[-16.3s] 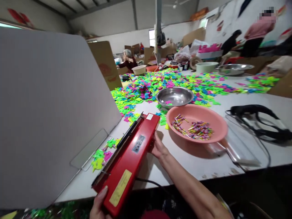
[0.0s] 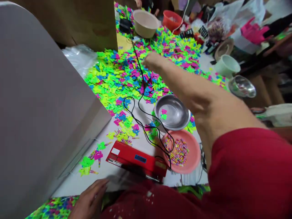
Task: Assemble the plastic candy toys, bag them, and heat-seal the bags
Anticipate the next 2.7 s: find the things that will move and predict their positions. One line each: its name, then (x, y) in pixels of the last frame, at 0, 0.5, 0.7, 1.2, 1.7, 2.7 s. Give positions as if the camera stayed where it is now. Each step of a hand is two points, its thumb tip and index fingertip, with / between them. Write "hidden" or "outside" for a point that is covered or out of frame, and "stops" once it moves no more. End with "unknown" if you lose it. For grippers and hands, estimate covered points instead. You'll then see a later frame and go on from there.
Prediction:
black power cord: (142, 116) (142, 116) (142, 111) (141, 99) (143, 106) (143, 106)
pink basin of candy sticks: (181, 151) (181, 151) (181, 151) (181, 151) (179, 150) (195, 137)
steel bowl: (172, 113) (172, 113) (172, 113) (172, 113) (172, 113) (183, 106)
left hand: (105, 191)/(109, 182) (137, 168)/(139, 167) (141, 161)/(142, 154) (148, 157)/(146, 155) (167, 126)/(166, 129) (182, 122)/(181, 128)

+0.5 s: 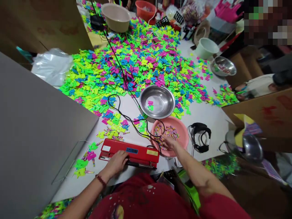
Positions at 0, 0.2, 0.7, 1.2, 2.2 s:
black power cord: (135, 116) (132, 110) (126, 95) (129, 101) (129, 101)
pink basin of candy sticks: (169, 136) (169, 136) (169, 136) (168, 136) (183, 121)
steel bowl: (157, 102) (157, 102) (157, 102) (157, 102) (166, 93)
left hand: (126, 159)/(129, 157) (131, 152)/(132, 145) (137, 147)/(136, 146) (152, 116)/(152, 118) (167, 109)/(167, 115)

